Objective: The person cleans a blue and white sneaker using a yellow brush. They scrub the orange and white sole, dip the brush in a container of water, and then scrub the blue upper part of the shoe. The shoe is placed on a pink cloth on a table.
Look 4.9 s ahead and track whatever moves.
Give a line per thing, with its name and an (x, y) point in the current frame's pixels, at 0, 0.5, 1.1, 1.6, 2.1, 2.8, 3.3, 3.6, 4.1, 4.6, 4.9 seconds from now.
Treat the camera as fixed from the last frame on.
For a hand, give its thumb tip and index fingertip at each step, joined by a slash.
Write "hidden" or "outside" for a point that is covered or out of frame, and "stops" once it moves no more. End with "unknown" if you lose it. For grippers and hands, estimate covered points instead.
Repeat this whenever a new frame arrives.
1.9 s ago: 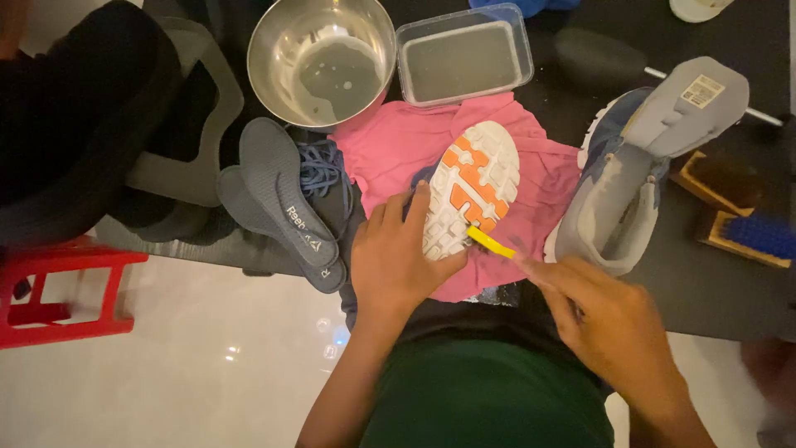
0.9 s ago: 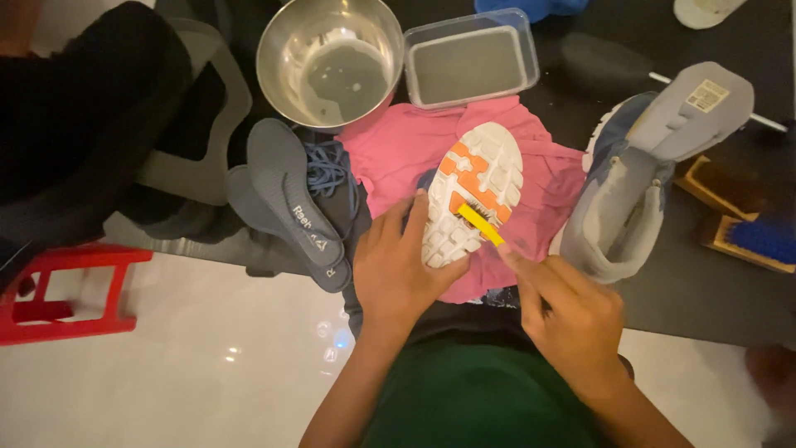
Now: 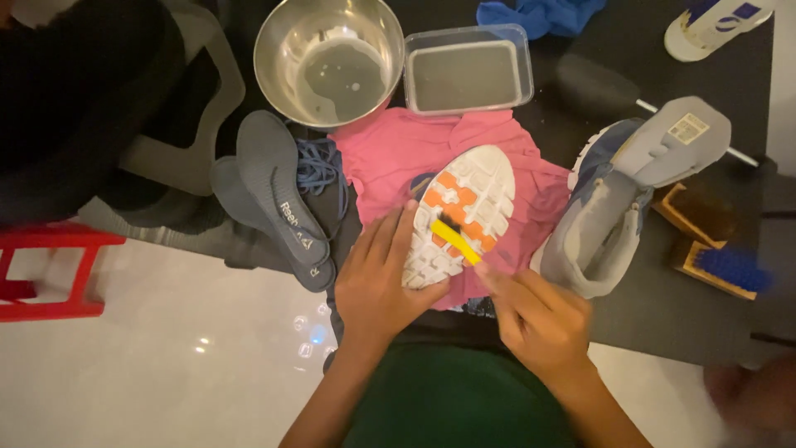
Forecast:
blue and white sneaker with orange sole: (460, 214) (458, 221) (458, 230) (446, 223) (446, 228) (423, 226) (454, 255) (430, 243) (414, 260) (416, 275) (424, 281)
yellow brush with black bristles: (473, 256) (473, 266) (510, 265) (523, 279) (523, 272) (504, 264) (535, 246) (497, 219) (516, 277) (514, 274) (515, 282)
left hand: (443, 267)/(409, 208) (449, 279)/(403, 224) (451, 285)/(405, 234) (442, 274)/(387, 230) (436, 276)/(387, 234) (431, 272)/(366, 243) (508, 314)/(403, 291) (437, 309)/(348, 249) (412, 279)/(363, 224) (394, 309)/(369, 263) (412, 327)/(385, 281)
right hand: (499, 282)/(485, 273) (504, 282)/(485, 278) (530, 283)/(533, 275) (527, 300)/(531, 281) (536, 300)/(536, 281) (515, 289)/(520, 268) (541, 287)/(545, 253) (525, 237)/(509, 215) (527, 284)/(533, 273) (527, 277)/(540, 270) (530, 277)/(546, 286)

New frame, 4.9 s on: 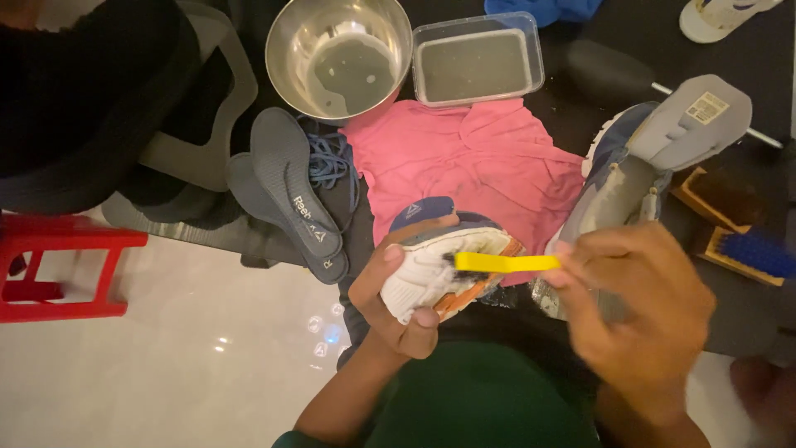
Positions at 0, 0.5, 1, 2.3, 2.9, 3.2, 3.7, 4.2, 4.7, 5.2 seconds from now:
blue and white sneaker with orange sole: (442, 259) (439, 258) (428, 265) (445, 149) (422, 144) (401, 176) (403, 212) (411, 211) (420, 213) (427, 226)
yellow brush with black bristles: (532, 263) (548, 242) (622, 171) (523, 71) (524, 55) (534, 52) (469, 191) (486, 216) (466, 236) (473, 235)
left hand: (430, 305)/(403, 259) (422, 295)/(386, 247) (429, 302)/(360, 253) (411, 126)/(394, 100) (377, 130)/(383, 86) (342, 180)/(387, 143) (331, 225)/(381, 164) (325, 250)/(382, 171) (432, 301)/(388, 169) (447, 322)/(394, 179)
right hand: (548, 257)/(565, 265) (562, 242)/(580, 242) (639, 185)/(645, 173) (545, 88)/(536, 67) (547, 70)/(538, 52) (556, 66)/(551, 53) (516, 202)/(501, 183) (550, 234)/(525, 220) (544, 244)/(492, 234) (557, 246)/(503, 229)

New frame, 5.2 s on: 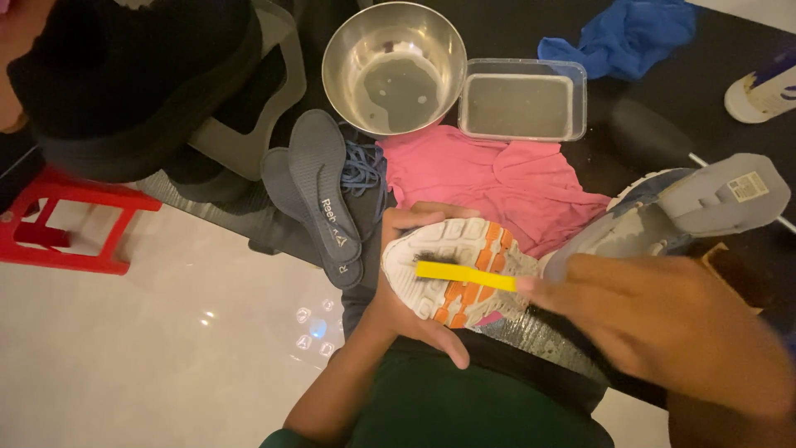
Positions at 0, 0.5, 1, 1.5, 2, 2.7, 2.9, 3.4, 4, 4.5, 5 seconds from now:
blue and white sneaker with orange sole: (458, 271) (460, 285) (470, 284) (470, 282) (461, 272) (460, 271) (468, 283) (471, 289) (456, 287) (466, 281) (466, 285)
yellow brush with black bristles: (495, 281) (536, 258) (499, 272) (464, 317) (502, 312) (502, 298) (493, 313) (551, 245) (517, 303) (546, 255) (536, 290)
left hand: (460, 367)/(435, 221) (464, 374)/(433, 237) (474, 380)/(447, 236) (475, 350)/(439, 235) (473, 359)/(432, 227) (478, 363)/(435, 226) (492, 372)/(449, 238) (499, 382)/(456, 242) (492, 383)/(452, 243) (485, 373)/(485, 227) (489, 374)/(451, 238)
right hand: (575, 308)/(526, 283) (607, 280)/(558, 260) (565, 284)/(527, 275) (542, 328)/(496, 321) (590, 319)/(532, 308) (572, 295)/(523, 300) (562, 306)/(518, 315) (575, 210)/(556, 247) (463, 337)/(515, 288) (494, 279)/(563, 244) (495, 310)/(554, 274)

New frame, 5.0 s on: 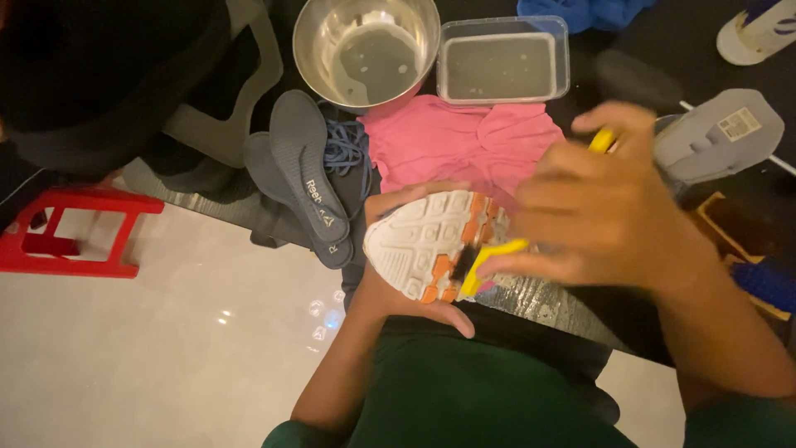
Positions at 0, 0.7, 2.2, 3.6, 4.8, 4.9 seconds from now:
blue and white sneaker with orange sole: (438, 245) (432, 248) (451, 269) (459, 287) (494, 310) (487, 308)
yellow brush with black bristles: (512, 246) (509, 249) (551, 189) (555, 232) (572, 304) (574, 280)
left hand: (469, 334)/(418, 198) (466, 333)/(413, 202) (472, 356)/(426, 222) (491, 382)/(466, 231) (538, 412)/(517, 266) (533, 404)/(510, 257)
right hand: (472, 270)/(530, 229) (475, 280)/(495, 236) (488, 222)/(567, 194) (494, 248)/(586, 224) (524, 339)/(577, 289) (517, 308)/(575, 280)

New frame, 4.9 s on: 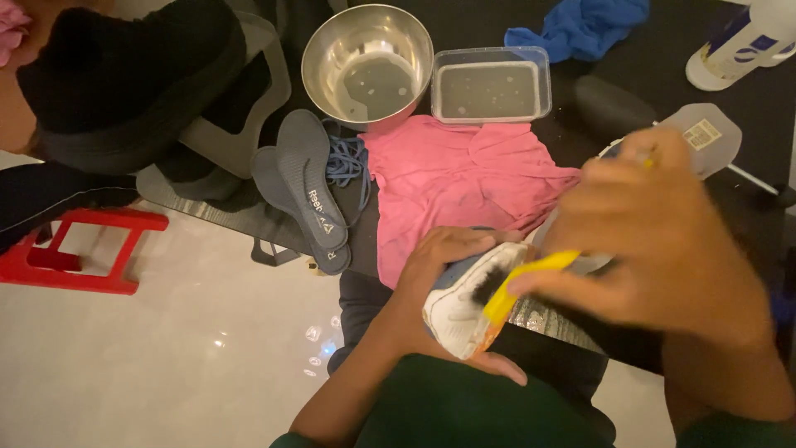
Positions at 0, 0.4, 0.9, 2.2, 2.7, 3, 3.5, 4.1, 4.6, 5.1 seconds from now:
blue and white sneaker with orange sole: (473, 296) (466, 302) (439, 277) (419, 250) (394, 243) (411, 234) (443, 242) stops
yellow brush with black bristles: (547, 264) (548, 253) (512, 253) (540, 152) (522, 128) (532, 100) (554, 87) (397, 71) (473, 44) (528, 71)
left hand: (516, 387)/(490, 245) (512, 394)/(478, 251) (474, 370)/(429, 232) (392, 252)/(355, 199) (349, 249)/(327, 216) (385, 296)/(363, 272) (429, 344)/(431, 284) (389, 166)/(375, 135) (428, 125)/(444, 115) (420, 125)/(433, 117)
right hand: (497, 290)/(549, 265) (501, 274)/(553, 255) (485, 283)/(501, 255) (510, 162)/(559, 164) (550, 148)/(533, 126) (558, 126)/(539, 104) (568, 117)/(564, 90) (402, 85)/(401, 71) (486, 49)/(488, 51) (539, 78)/(537, 69)

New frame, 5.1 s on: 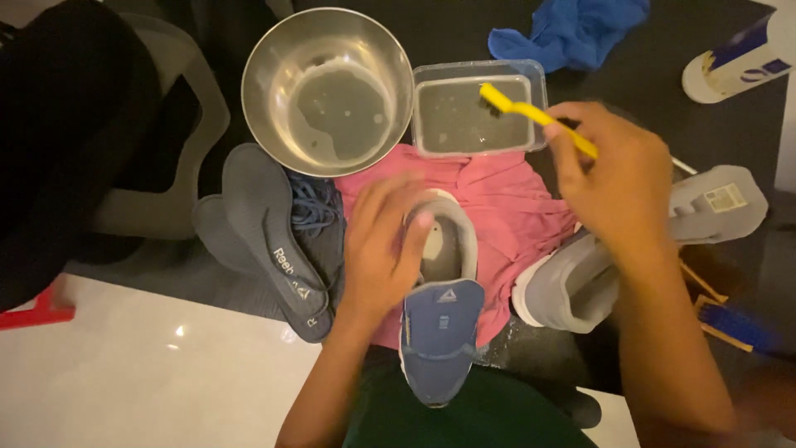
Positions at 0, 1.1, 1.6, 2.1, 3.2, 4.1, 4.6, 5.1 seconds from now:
blue and white sneaker with orange sole: (440, 299) (413, 287) (426, 307) (436, 278) stops
yellow brush with black bristles: (539, 117) (644, 250) (494, 321) (505, 319) (508, 323) (553, 293) (483, 342) (466, 361)
left hand: (423, 213)/(434, 193) (372, 401)/(360, 359) (372, 374)/(366, 356) (365, 327)/(369, 298) (377, 322)/(373, 300) stops
right hand: (553, 128)/(550, 114) (688, 284)/(671, 259) (473, 318)/(522, 333) (454, 318)/(514, 318) (453, 328)/(503, 323) (530, 289)/(562, 293) (454, 357)/(467, 341) (438, 373)/(462, 353)

